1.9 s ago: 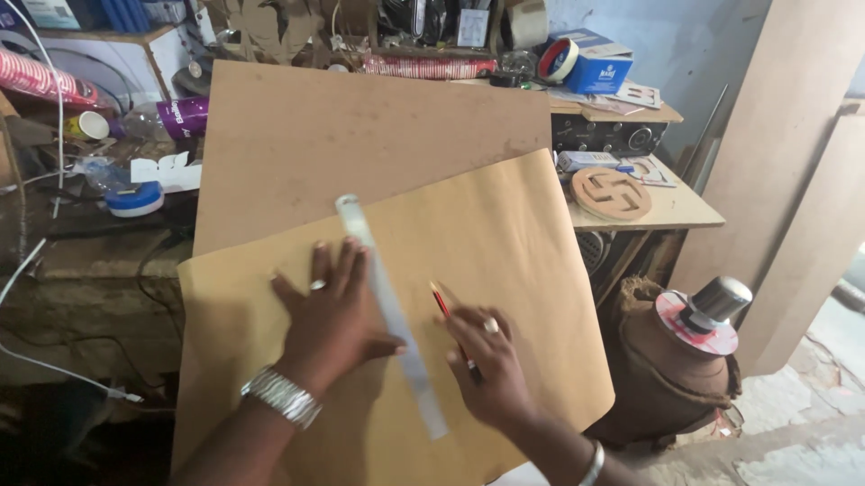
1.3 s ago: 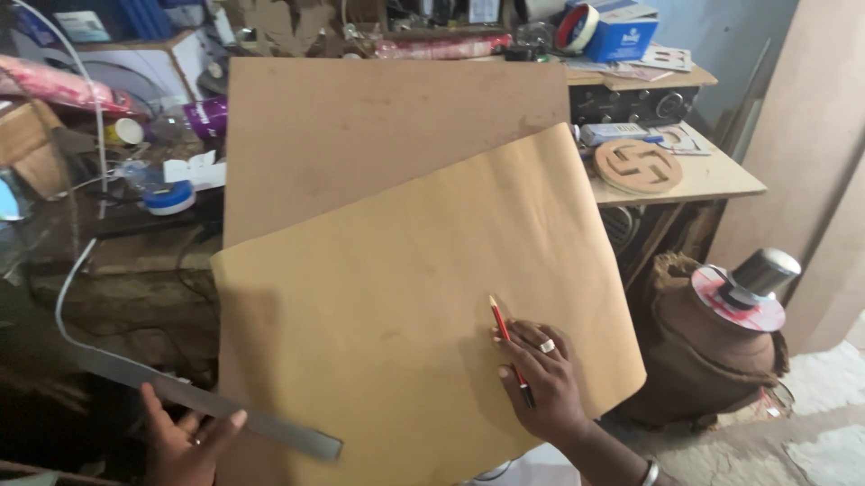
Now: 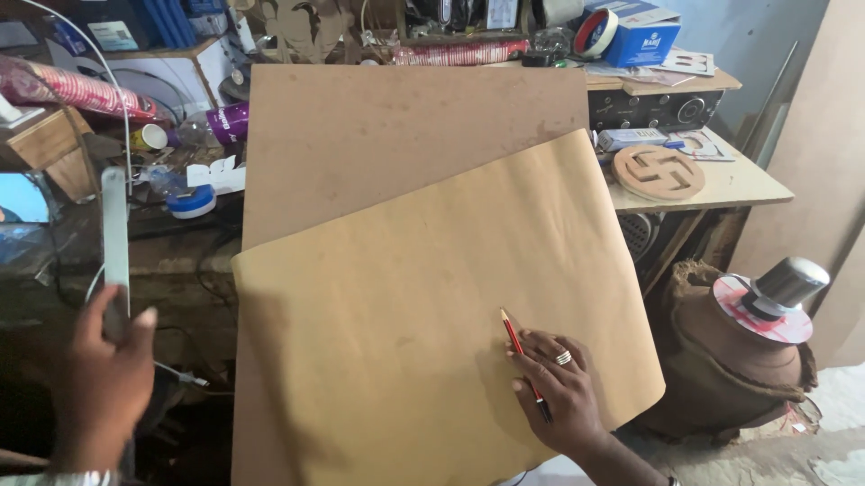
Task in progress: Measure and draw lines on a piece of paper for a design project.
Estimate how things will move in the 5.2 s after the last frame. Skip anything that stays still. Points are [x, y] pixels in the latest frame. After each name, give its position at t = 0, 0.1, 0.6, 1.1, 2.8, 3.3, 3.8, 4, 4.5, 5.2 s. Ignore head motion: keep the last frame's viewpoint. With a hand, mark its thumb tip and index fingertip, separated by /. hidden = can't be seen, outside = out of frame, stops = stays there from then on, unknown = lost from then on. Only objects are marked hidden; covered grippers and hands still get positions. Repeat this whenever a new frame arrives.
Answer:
steel ruler: [116, 250] [141, 205] [179, 197] [215, 189] stops
red pencil: [524, 363] [527, 366] [528, 376] [559, 360] hidden hidden [651, 200] [571, 248] [519, 256] [518, 253]
large brown paper sheet: [446, 324] [446, 324] [446, 324] [446, 324] [407, 196] [399, 204] [381, 206] stops
left hand: [149, 318]/[115, 296] [148, 285]/[131, 250] [202, 143]/[197, 118] [349, 303]/[347, 281] [398, 251]/[381, 210] [405, 244]/[392, 208] [402, 237]/[389, 202] [404, 236]/[388, 200] [401, 235]/[382, 203] [418, 270]/[399, 237]
right hand: [518, 379]/[512, 352] [519, 382]/[512, 355] [521, 392]/[515, 362] [550, 379]/[545, 347] unknown

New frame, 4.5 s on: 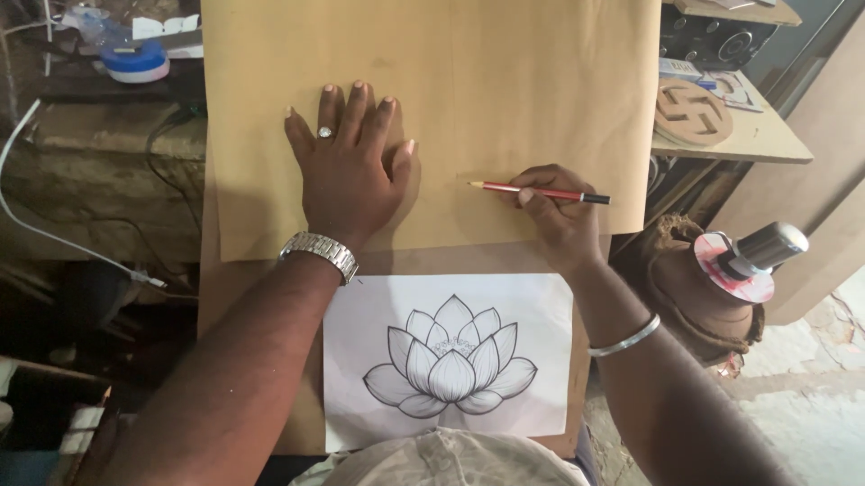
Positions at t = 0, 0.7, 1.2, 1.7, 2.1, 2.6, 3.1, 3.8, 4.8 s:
red pencil: [538, 192] [537, 188] [529, 191] [521, 148] [521, 158] [525, 154] [526, 155] [524, 157] [501, 195]
large brown paper sheet: [430, 97] [430, 97] [430, 97] [430, 97] [430, 97] [430, 97] [430, 97] [430, 97] [436, 72]
left hand: [407, 146]/[388, 102] [422, 192]/[404, 149] [420, 191]/[402, 147] [419, 192]/[402, 147] [417, 191]/[402, 146] [419, 187]/[402, 144] [419, 187]/[402, 144] [419, 186]/[403, 143] [329, 165]/[304, 141]
right hand: [522, 191]/[517, 187] [519, 186]/[516, 181] [513, 191]/[510, 182] [504, 153]/[504, 146] [506, 161]/[503, 157] [509, 156]/[507, 152] [509, 158]/[507, 153] [507, 160]/[505, 154] [460, 235]/[489, 174]

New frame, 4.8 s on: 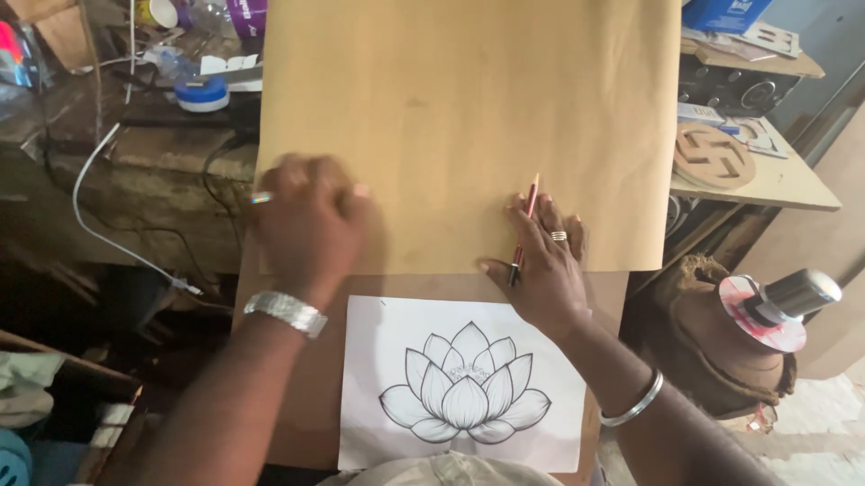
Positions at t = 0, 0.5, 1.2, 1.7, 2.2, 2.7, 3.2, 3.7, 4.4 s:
red pencil: [524, 229] [519, 227] [556, 226] [644, 275] [684, 285] [676, 311] [708, 320] [680, 309] [666, 306]
large brown paper sheet: [465, 119] [461, 133] [405, 155] [463, 219] [490, 244] [500, 262] [492, 262] stops
left hand: [363, 195]/[342, 173] [306, 203]/[258, 171] [243, 231]/[228, 221] [369, 388]/[375, 361] [257, 402]/[275, 390] [451, 371]/[437, 310] [453, 363]/[437, 306] stops
right hand: [482, 266]/[513, 209] [481, 266]/[505, 211] [515, 255]/[545, 207] [602, 286]/[629, 250] [642, 303]/[671, 261] [643, 321]/[657, 298] [710, 318]/[700, 309] [683, 310]/[694, 306] [678, 308]/[716, 292]

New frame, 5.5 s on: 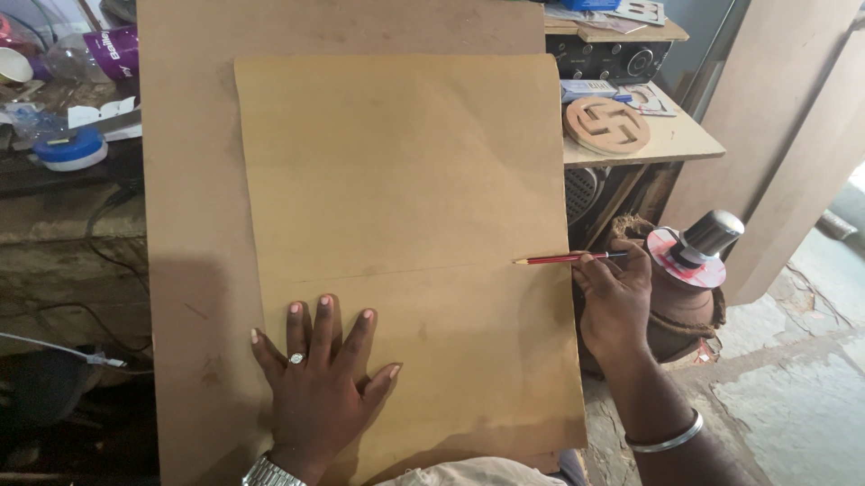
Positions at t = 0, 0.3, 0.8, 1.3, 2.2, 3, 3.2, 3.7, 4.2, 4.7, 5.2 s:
red pencil: [570, 258] [568, 257] [567, 257] [567, 258] [555, 175] [562, 166] [563, 200] [566, 274] [574, 349] [580, 408] [582, 420]
right hand: [589, 258]/[613, 240] [589, 258]/[610, 241] [589, 258]/[609, 243] [589, 259]/[607, 245] [580, 175]/[603, 159] [586, 167]/[606, 146] [584, 200]/[604, 182] [587, 274]/[603, 256] [594, 350]/[609, 330] [599, 409]/[615, 388] [602, 422]/[618, 400]

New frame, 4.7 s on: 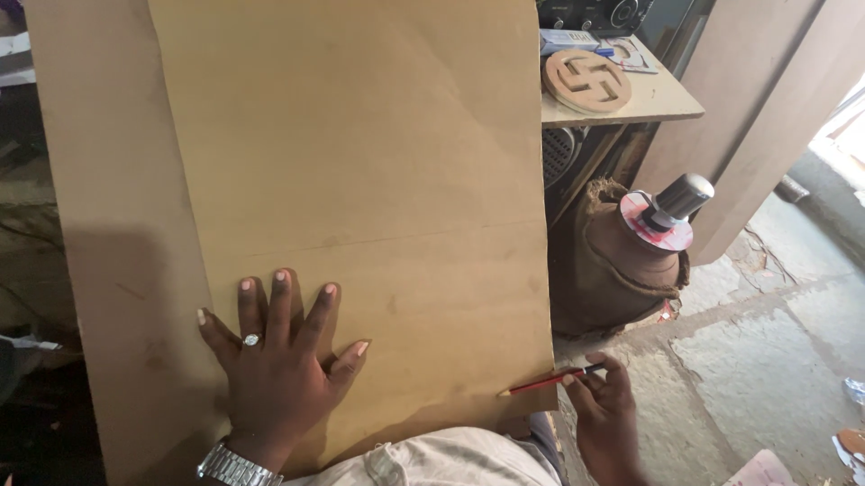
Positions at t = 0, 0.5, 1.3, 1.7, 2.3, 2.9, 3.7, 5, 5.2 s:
red pencil: [551, 379] [553, 391] [551, 340] [547, 311] [541, 255] [538, 176] [541, 55] [573, 263] [581, 245]
large brown paper sheet: [369, 223] [369, 223] [369, 223] [369, 223] [369, 223] [369, 223] [369, 223] [377, 260] [389, 241]
left hand: [362, 345]/[330, 287] [361, 348]/[330, 288] [361, 350]/[330, 293] [363, 351]/[330, 292] [361, 353]/[327, 297] [363, 355]/[326, 292] [363, 360]/[327, 298] [263, 383]/[218, 357] [233, 359]/[188, 326]
right hand: [570, 380]/[586, 359] [572, 393]/[588, 370] [571, 343]/[590, 324] [569, 313]/[585, 297] [564, 256]/[582, 242] [559, 177]/[582, 164] [562, 58]/[587, 44] [569, 255]/[582, 246] [575, 242]/[584, 235]

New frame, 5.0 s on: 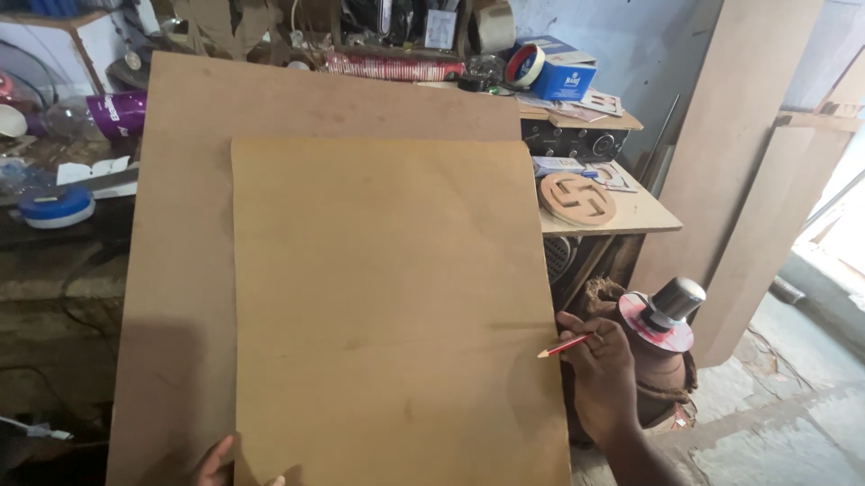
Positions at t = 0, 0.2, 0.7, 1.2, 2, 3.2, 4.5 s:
red pencil: [573, 343] [579, 326] [565, 304] [491, 316] [453, 364] [463, 428] [468, 298]
large brown paper sheet: [395, 337] [407, 319] [391, 241] [352, 213] [346, 202] [345, 192] [351, 200]
white sheet with lotus drawing: hidden hidden [410, 455] [410, 455] [410, 455] [402, 457] [423, 347]
left hand: [272, 466]/[231, 437] [252, 435]/[214, 400] [356, 431]/[324, 380] [343, 412]/[366, 372] [252, 372]/[280, 327] [366, 396]/[343, 312] [279, 287]/[257, 236]
right hand: [570, 335]/[580, 327] [573, 323]/[581, 317] [547, 290]/[565, 291] [487, 306]/[500, 302] [462, 338]/[467, 311] [465, 406]/[469, 378] [469, 281]/[462, 258]

